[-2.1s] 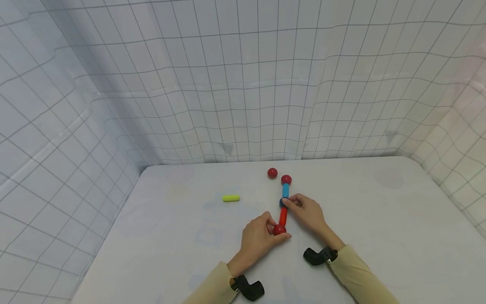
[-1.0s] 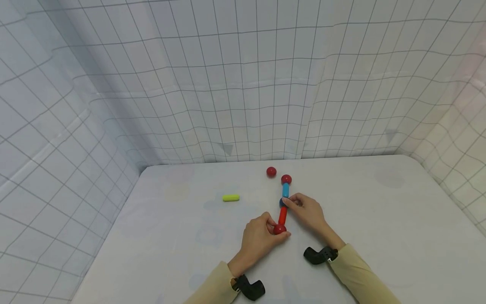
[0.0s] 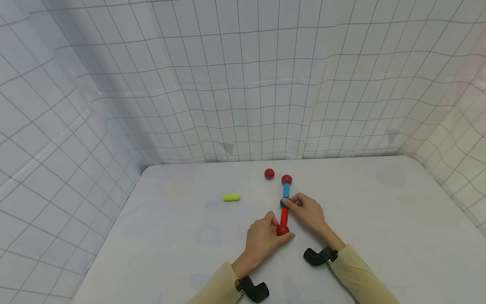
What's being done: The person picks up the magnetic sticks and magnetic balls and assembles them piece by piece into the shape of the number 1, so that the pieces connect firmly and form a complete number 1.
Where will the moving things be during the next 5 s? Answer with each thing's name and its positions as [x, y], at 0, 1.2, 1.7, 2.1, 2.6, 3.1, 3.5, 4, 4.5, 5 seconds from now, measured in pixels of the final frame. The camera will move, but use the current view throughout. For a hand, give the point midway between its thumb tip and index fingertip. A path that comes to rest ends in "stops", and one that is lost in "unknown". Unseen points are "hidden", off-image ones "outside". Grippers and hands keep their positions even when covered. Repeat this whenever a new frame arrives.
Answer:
left hand: [277, 231] [278, 229] [278, 227] [278, 224] [278, 222] [276, 223] [265, 219] [246, 204] [234, 197] [231, 198]

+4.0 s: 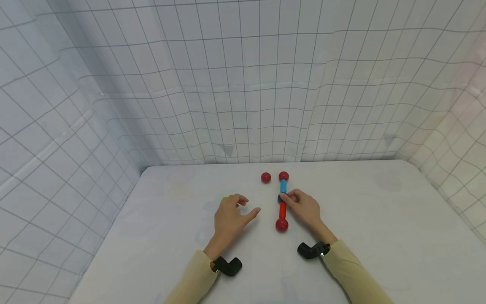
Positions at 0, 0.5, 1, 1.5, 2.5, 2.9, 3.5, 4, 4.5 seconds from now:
yellow-green magnetic stick: [227, 198] [227, 198] [227, 198] [227, 198] [232, 199] [232, 200] [234, 207] [238, 211] [245, 216]
left hand: [245, 206] [233, 199] [230, 199] [229, 198] [227, 199] [225, 200] [228, 207] [233, 213] [239, 217]

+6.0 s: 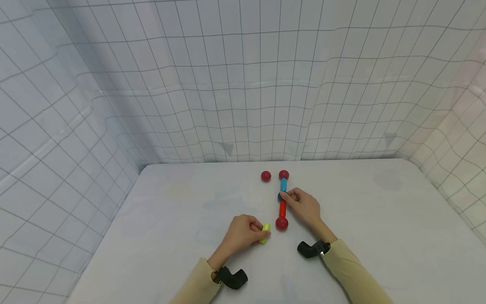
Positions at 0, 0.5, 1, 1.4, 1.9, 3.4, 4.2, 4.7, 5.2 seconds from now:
yellow-green magnetic stick: [265, 233] [269, 236] [272, 239] [274, 239] [276, 240] [279, 240] [281, 240] [282, 238] [283, 234]
left hand: [258, 232] [262, 236] [265, 238] [267, 239] [270, 239] [273, 239] [274, 238] [276, 237] [276, 234]

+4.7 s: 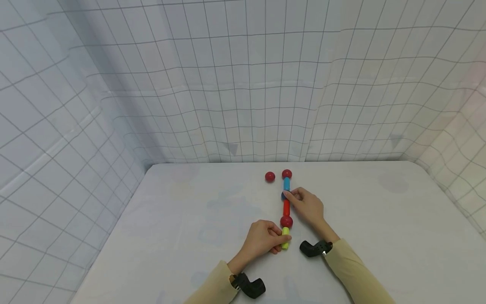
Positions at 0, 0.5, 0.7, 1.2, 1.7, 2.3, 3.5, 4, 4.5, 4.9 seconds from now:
left hand: [279, 238] [280, 234] [279, 234] [280, 233] [280, 232] [281, 229] [258, 176] [260, 171] stops

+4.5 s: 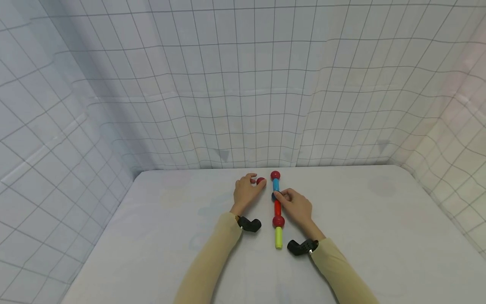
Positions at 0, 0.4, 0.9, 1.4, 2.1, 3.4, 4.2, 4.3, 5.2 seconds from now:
red magnetic ball: [261, 182] [261, 181] [260, 181] [260, 181] [258, 184] [257, 211] [254, 220] [254, 219] [254, 228]
left hand: [253, 178] [253, 179] [254, 180] [253, 181] [252, 185] [252, 210] [249, 218] [248, 219] [249, 228]
right hand: [270, 195] [271, 195] [271, 195] [271, 195] [270, 195] [271, 194] [276, 207] [276, 208] [272, 231]

